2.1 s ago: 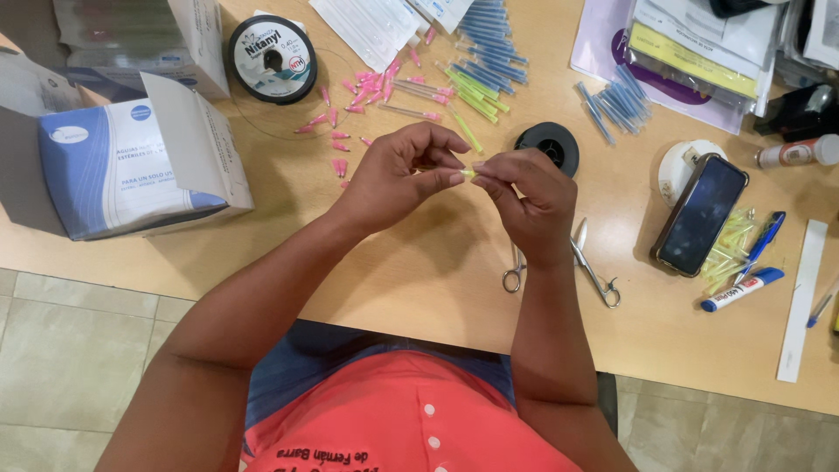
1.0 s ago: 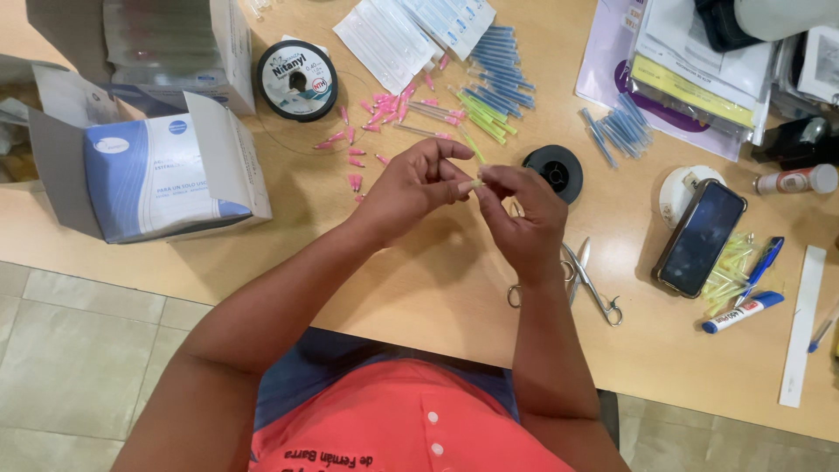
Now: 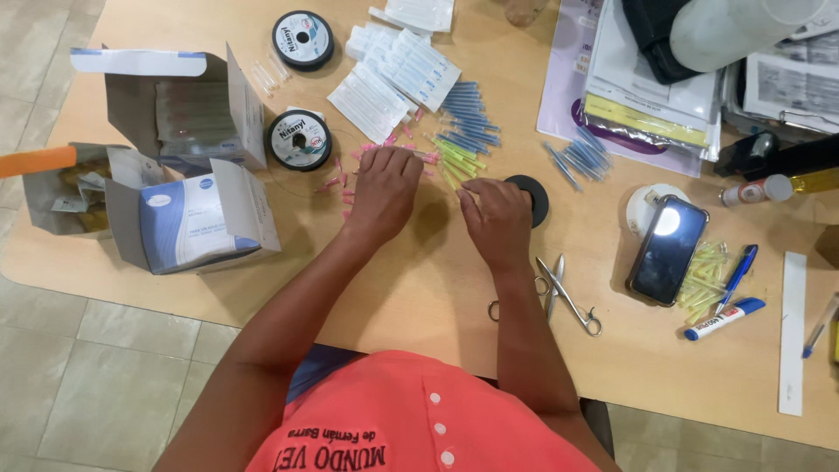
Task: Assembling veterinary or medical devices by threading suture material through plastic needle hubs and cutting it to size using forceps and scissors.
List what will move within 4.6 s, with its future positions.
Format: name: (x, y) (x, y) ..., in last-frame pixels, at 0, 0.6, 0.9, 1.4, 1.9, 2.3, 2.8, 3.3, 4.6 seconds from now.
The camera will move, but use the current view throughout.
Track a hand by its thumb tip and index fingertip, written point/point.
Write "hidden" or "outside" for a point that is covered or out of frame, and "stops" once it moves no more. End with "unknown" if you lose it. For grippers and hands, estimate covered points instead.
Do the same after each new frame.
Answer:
black spool of green line: (527, 199) (527, 199) (527, 199) (527, 199) (527, 199) (520, 194) (486, 231) (480, 243) (488, 263)
needle with pink hub: (420, 207) (438, 257) (448, 287) (445, 255) stops
left hand: (413, 170)/(415, 170) (429, 277)/(429, 283) (433, 282)/(443, 289) (409, 238)/(415, 235) (415, 233)/(420, 227) (434, 240)/(434, 222) (443, 216)/(457, 205) (448, 241)/(464, 224) (464, 275)/(462, 241)
right hand: (460, 192)/(465, 187) (441, 267)/(455, 282) (450, 281)/(465, 292) (446, 265)/(458, 260) (472, 236)/(502, 211) (499, 219)/(552, 163) (462, 272)/(531, 199) (476, 263)/(479, 247) (488, 268)/(499, 263)

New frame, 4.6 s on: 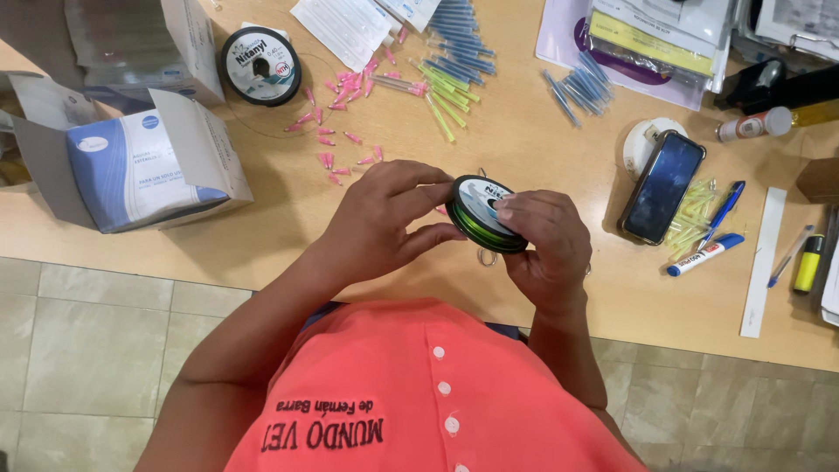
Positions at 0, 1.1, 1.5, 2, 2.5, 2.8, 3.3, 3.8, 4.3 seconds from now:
black spool of green line: (489, 214) (480, 212) (497, 211) (541, 184) (562, 158) (575, 159) (554, 161) stops
length of yellow-green line: hidden hidden hidden (459, 155) (457, 177) (431, 131) (440, 163) (449, 196) (445, 179)
left hand: (463, 228)/(460, 191) (452, 211)/(444, 216) (427, 202)/(430, 214) (379, 141)/(377, 144) (360, 133)/(362, 135) (295, 108)/(297, 106) (372, 137)/(373, 140) (449, 209)/(449, 207) (439, 186)/(429, 194)
right hand: (489, 219)/(501, 214) (481, 226)/(481, 215) (505, 214)/(504, 204) (541, 195)/(565, 168) (561, 160)/(583, 147) (575, 156)/(609, 146) (571, 154)/(585, 153) (474, 171)/(458, 169) (456, 182)/(453, 185)

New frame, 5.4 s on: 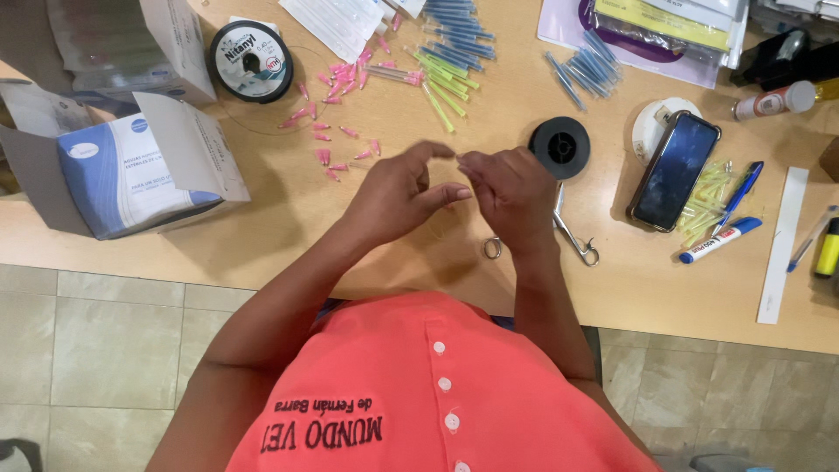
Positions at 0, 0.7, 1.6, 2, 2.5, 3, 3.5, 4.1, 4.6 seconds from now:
black spool of green line: (560, 147) (560, 147) (560, 147) (560, 147) (560, 147) (490, 126) (493, 121) (522, 125) (522, 125)
steel scissors: (568, 229) (568, 229) (568, 229) (568, 229) (568, 229) (568, 229) (568, 229) (568, 229) (594, 244)
length of yellow-green line: (456, 157) (439, 116) (444, 166) (447, 166) (428, 171) (439, 183) (291, 245) (435, 159) (434, 174)
left hand: (465, 192)/(448, 157) (337, 79)/(348, 119) (462, 178)/(427, 162) (422, 165)/(412, 171) (399, 138)/(393, 159) (388, 201)/(370, 222) (308, 169)/(306, 204) (396, 179)/(393, 181) (411, 185)/(408, 185)
right hand: (463, 167)/(461, 163) (547, 148)/(544, 147) (457, 163)/(457, 160) (471, 160)/(476, 160) (473, 150)/(492, 117) (468, 136)/(499, 116) (475, 142)/(464, 136) (496, 134)/(491, 135) (549, 271)/(596, 252)

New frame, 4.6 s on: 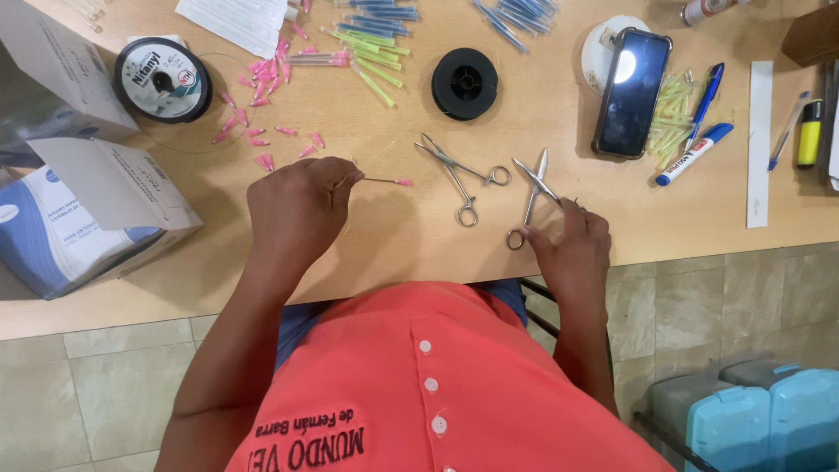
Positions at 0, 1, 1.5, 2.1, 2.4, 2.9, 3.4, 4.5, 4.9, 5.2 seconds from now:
steel scissors: (541, 193) (459, 198) (498, 152) (498, 163) stops
needle with pink hub: (391, 181) (391, 181) (391, 181) (391, 181) (391, 181) (391, 181) hidden (334, 156) (343, 162) (343, 163)
length of yellow-green line: (374, 157) (375, 165) (358, 191) (372, 243) (383, 250) (393, 264) hidden (394, 214) (391, 208) (390, 207)
left hand: (353, 174)/(351, 175) (344, 186)/(347, 190) (335, 183)/(333, 180) (379, 197)/(380, 193) (389, 206)/(391, 202) (408, 219)/(407, 211) (396, 192)/(398, 177) (332, 151)/(326, 141) (345, 159)/(333, 131) (348, 160)/(337, 131)
right hand: (521, 228)/(564, 198) (477, 216)/(461, 229) (486, 189)/(495, 181) (436, 189)/(431, 180) (398, 181)/(393, 175) (453, 173)/(438, 161) (498, 126)/(479, 115) (405, 198)/(409, 191) (410, 199)/(408, 204) (407, 197)/(403, 204)

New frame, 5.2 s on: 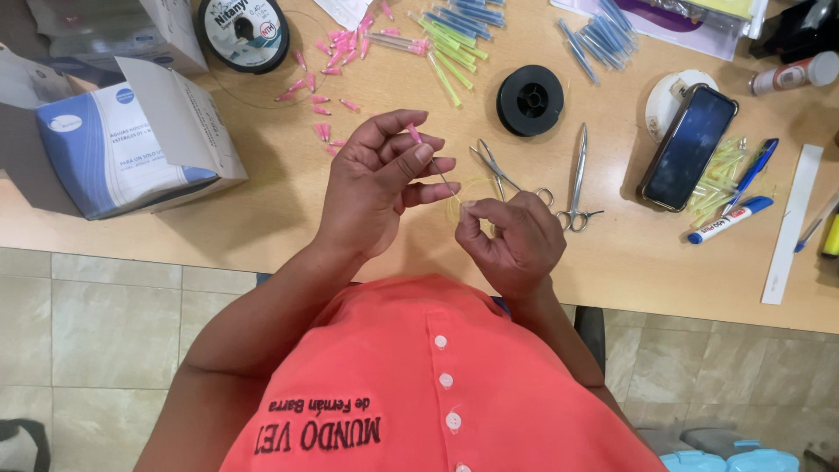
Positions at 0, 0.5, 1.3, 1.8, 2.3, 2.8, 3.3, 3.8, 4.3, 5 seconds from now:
needle with pink hub: (423, 149) (423, 152) (417, 143) (415, 142) (418, 154) (421, 164) (424, 171) stops
length of yellow-green line: (456, 203) (454, 203) (451, 200) (452, 194) (442, 218) (433, 239) (429, 230) (419, 257) (442, 230) (440, 225)
left hand: (428, 147)/(422, 116) (426, 147)/(420, 119) (420, 140)/(407, 109) (418, 140)/(401, 109) (455, 176)/(463, 150) (427, 166)/(429, 140) (428, 173)/(433, 149) (427, 173)/(430, 147) stops
right hand: (475, 197)/(472, 203) (460, 199)/(464, 195) (456, 211)/(482, 184) (451, 211)/(478, 183) (448, 161)/(456, 138) (614, 80)/(608, 92) (536, 78)/(532, 77) (449, 118)/(452, 113) (533, 72)/(530, 79) (500, 76)/(522, 53)

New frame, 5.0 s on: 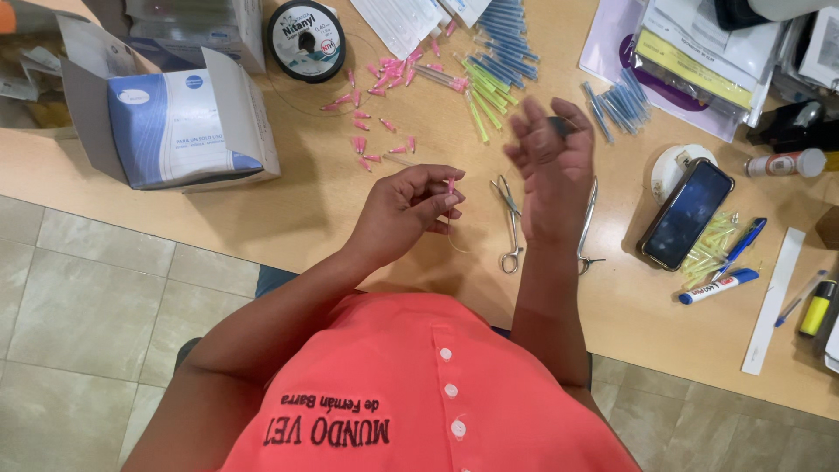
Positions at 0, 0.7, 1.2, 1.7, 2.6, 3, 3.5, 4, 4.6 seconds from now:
needle with pink hub: (451, 194) (454, 197) (453, 198) (453, 198) (450, 191) (408, 149) (437, 165) (459, 173) (454, 170)
length of yellow-green line: (459, 248) (458, 173) (461, 262) (474, 170) (482, 154) (430, 212) (405, 129) (418, 150) (400, 134)
left hand: (451, 198)/(457, 174) (456, 200)/(463, 177) (455, 201)/(461, 178) (453, 202)/(465, 179) (452, 193)/(464, 174) (402, 143)/(408, 129) (423, 159)/(424, 150) (449, 182)/(443, 155) (435, 172)/(427, 170)
right hand: (537, 122)/(557, 105) (460, 163)/(495, 139) (499, 129)/(536, 119) (493, 139)/(532, 121) (466, 160)/(457, 161) (471, 212)/(478, 166) (442, 192)/(466, 170) (468, 174)/(476, 175) (505, 224)/(509, 219)

